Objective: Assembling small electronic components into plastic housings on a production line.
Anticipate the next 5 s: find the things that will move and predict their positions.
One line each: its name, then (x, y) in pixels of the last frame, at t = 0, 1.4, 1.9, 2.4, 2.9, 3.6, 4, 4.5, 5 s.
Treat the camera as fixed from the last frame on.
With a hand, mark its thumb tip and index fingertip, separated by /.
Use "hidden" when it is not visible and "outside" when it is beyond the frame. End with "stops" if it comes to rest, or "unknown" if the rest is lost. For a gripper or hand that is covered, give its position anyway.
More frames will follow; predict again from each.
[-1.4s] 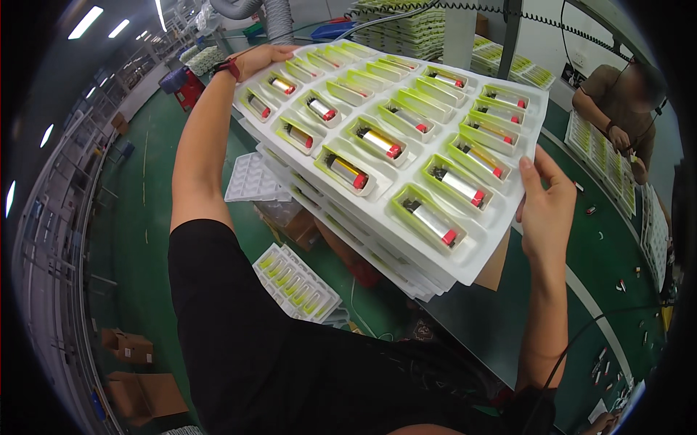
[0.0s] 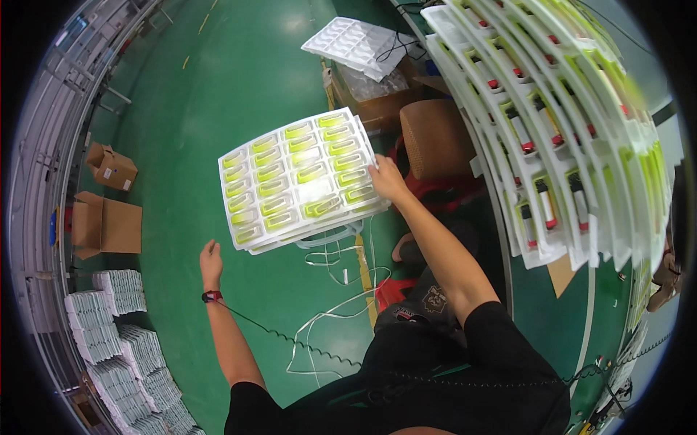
white tray of empty lime housings: (296, 176) (297, 180) (325, 214) (351, 252) (425, 304) (497, 321) (512, 325) stops
silver battery module with red cap: hidden hidden hidden hidden hidden (617, 189) (615, 205) (611, 224) (608, 338)
lime and white plastic housing: (232, 161) (230, 160) (249, 166) (289, 150) (418, 146) (574, 256) (585, 269) stops
lime and white plastic housing: (264, 145) (264, 146) (303, 164) (348, 172) (465, 213) (562, 292) (576, 301) stops
lime and white plastic housing: (298, 130) (298, 133) (353, 158) (411, 192) (510, 282) (557, 333) (569, 337) stops
left hand: (217, 240)/(214, 238) (216, 201)/(222, 200) (222, 223)/(225, 207) (207, 205)/(219, 184) (319, 195)/(343, 168) (546, 204)/(543, 190) (576, 139)/(582, 137) (607, 209)/(609, 200) (586, 321)/(597, 306)
right hand: (372, 166)/(377, 159) (362, 144)/(362, 149) (426, 198)/(421, 190) (490, 295)/(497, 271) (505, 418)/(520, 400) (499, 410)/(514, 413) (474, 414)/(491, 420) (513, 337)/(533, 336) (572, 333)/(580, 326)

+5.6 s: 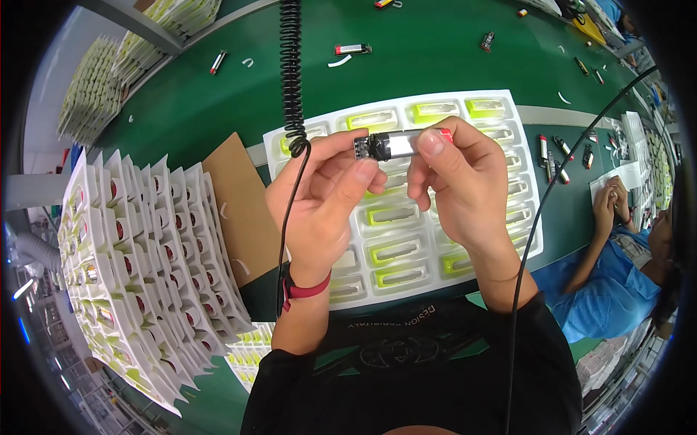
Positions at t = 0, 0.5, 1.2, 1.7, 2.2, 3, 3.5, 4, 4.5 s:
silver battery module with red cap: (403, 144) (404, 168) (446, 171) (433, 177) (433, 188) (442, 192) (418, 192) (399, 110) (515, 62)
silver battery module with red cap: (218, 62) (218, 62) (202, 75) (231, 96) (266, 247) (239, 216) stops
silver battery module with red cap: (352, 49) (352, 49) (352, 49) (352, 49) (352, 49) (236, 152) hidden hidden hidden
lime and white plastic housing: (302, 140) (302, 140) (302, 140) (302, 140) (302, 140) (302, 140) (308, 131) (332, 117) (469, 132)
left hand: (367, 169)/(355, 134) (371, 189)/(370, 160) (200, 80)/(194, 83) (237, 104)/(227, 109) (265, 250)/(251, 244) (239, 159)/(232, 150) (304, 153)/(300, 134) (322, 143)/(320, 116) (410, 171)/(409, 126)
right hand: (419, 137)/(411, 146) (410, 185)/(410, 164) (448, 188)/(444, 189) (439, 192)/(430, 180) (434, 203)/(436, 187) (436, 212)/(442, 195) (418, 209)/(422, 189) (393, 142)/(401, 116) (475, 89)/(469, 77)

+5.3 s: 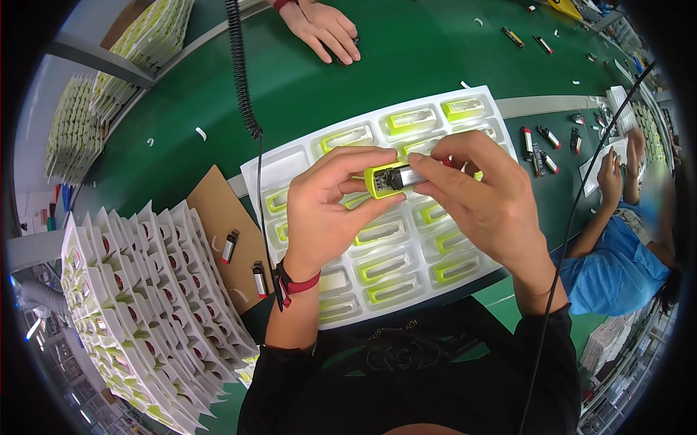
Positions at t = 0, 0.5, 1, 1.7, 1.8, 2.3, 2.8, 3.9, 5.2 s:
silver battery module with red cap: (408, 175) (395, 167) (380, 144) (353, 135) (353, 134) (378, 149) hidden (388, 241) hidden
lime and white plastic housing: (397, 178) (388, 169) (376, 147) (357, 138) (357, 137) (362, 153) (385, 192) (388, 258) (277, 168)
left hand: (396, 199)/(390, 153) (392, 194)/(379, 148) (382, 181)/(347, 148) (351, 167)/(330, 134) (349, 165)/(326, 127) (359, 168)/(349, 129) (375, 195)/(384, 174) (373, 244)/(328, 209) (255, 248)/(244, 229)
right hand: (431, 189)/(421, 159) (425, 176)/(419, 147) (406, 154)/(425, 126) (377, 135)/(389, 121) (376, 136)/(390, 116) (393, 159)/(396, 123) (404, 205)/(414, 188) (424, 265)/(433, 242) (319, 111)/(325, 103)

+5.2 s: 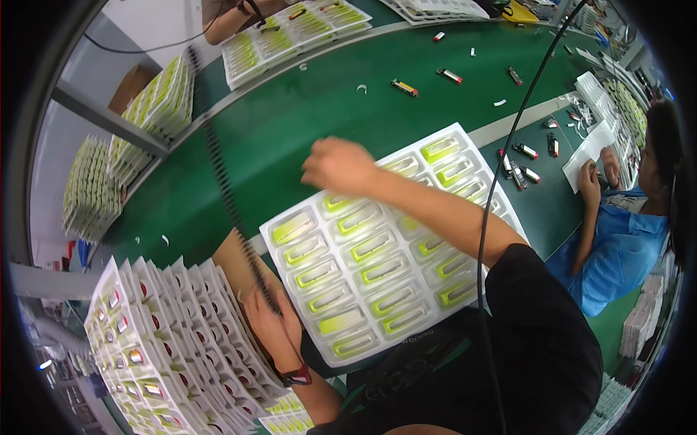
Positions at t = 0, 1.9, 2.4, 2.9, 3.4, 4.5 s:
silver battery module with red cap: (404, 87) (383, 243) (427, 248) (421, 241) (448, 195) (411, 234)
lime and white plastic housing: (341, 200) (341, 200) (345, 195) (379, 259) (393, 252) (404, 238)
left hand: (277, 298)/(266, 281) (362, 250)/(345, 223) (341, 209)/(335, 189) (365, 244)/(367, 221) (399, 266)/(390, 229) (401, 256)/(393, 225)
right hand: (319, 175)/(323, 167) (405, 265)/(394, 227) (431, 260)/(428, 250) (407, 254)/(408, 222) (416, 216)/(421, 191) (431, 239)/(424, 212)

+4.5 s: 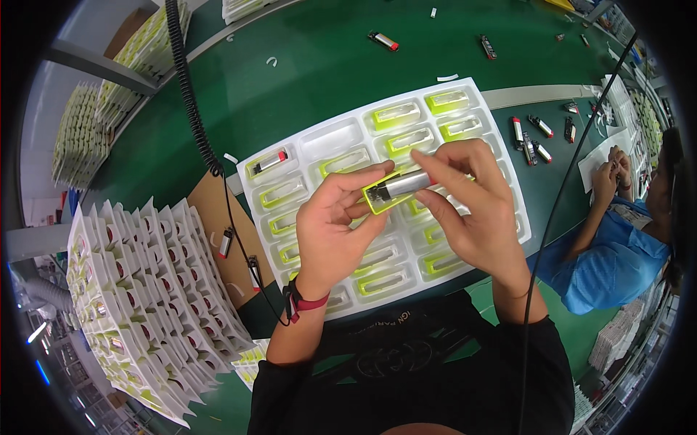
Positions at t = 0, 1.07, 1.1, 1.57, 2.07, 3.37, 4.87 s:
silver battery module with red cap: (401, 186) (377, 159) (377, 162) hidden hidden (335, 136) (318, 115)
lime and white plastic housing: (392, 190) (376, 165) (376, 167) (384, 221) (387, 216) (331, 139) (311, 116)
left hand: (387, 210)/(381, 173) (375, 189)/(349, 174) (375, 191)/(349, 176) (372, 225)/(375, 205) (363, 225)/(375, 201) (320, 138)/(317, 131) (297, 116)/(295, 112)
right hand: (424, 196)/(420, 162) (395, 162)/(413, 127) (395, 165)/(408, 130) (401, 230)/(408, 214) (396, 221)/(391, 203) unknown

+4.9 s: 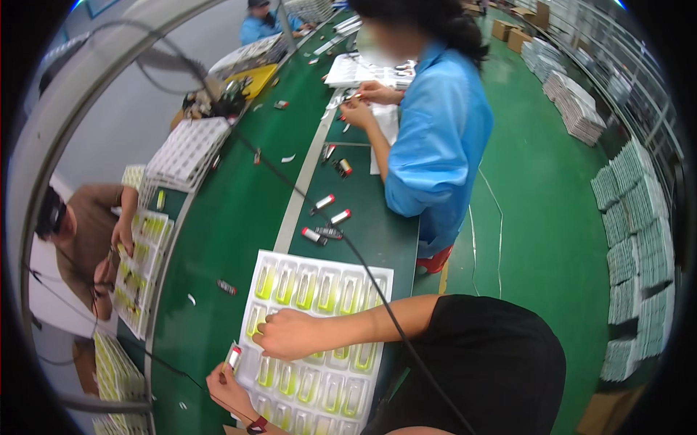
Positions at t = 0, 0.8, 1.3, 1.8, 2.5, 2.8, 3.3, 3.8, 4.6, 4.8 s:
silver battery module with red cap: (233, 357) (253, 360) (250, 361) stops
lime and white plastic housing: (231, 361) (252, 364) stops
silver battery module with red cap: (227, 287) (227, 287) (209, 398) (230, 407) (234, 394) (246, 378) (251, 330) (227, 366) outside (300, 434)
lime and white plastic housing: (256, 321) (256, 321) (256, 321) (256, 321) (256, 321) (256, 321) (258, 323) (290, 374) (309, 395) (311, 394)
left hand: (225, 368)/(222, 366) (246, 371)/(241, 369) (242, 394)/(218, 384) (271, 401)/(249, 393) (265, 395)/(250, 388) (286, 386)/(262, 378) (258, 334)/(247, 326) (298, 378)/(268, 364) (323, 402)/(291, 397) (323, 400)/(293, 395)
right hand: (270, 353)/(270, 339) (235, 299)/(243, 287) (231, 359)/(238, 373) (263, 375)/(270, 386) (284, 378)/(260, 368) (293, 370)/(268, 362) (294, 324)/(276, 321) (268, 356)/(249, 343) (330, 381)/(305, 385) (331, 384)/(303, 388)

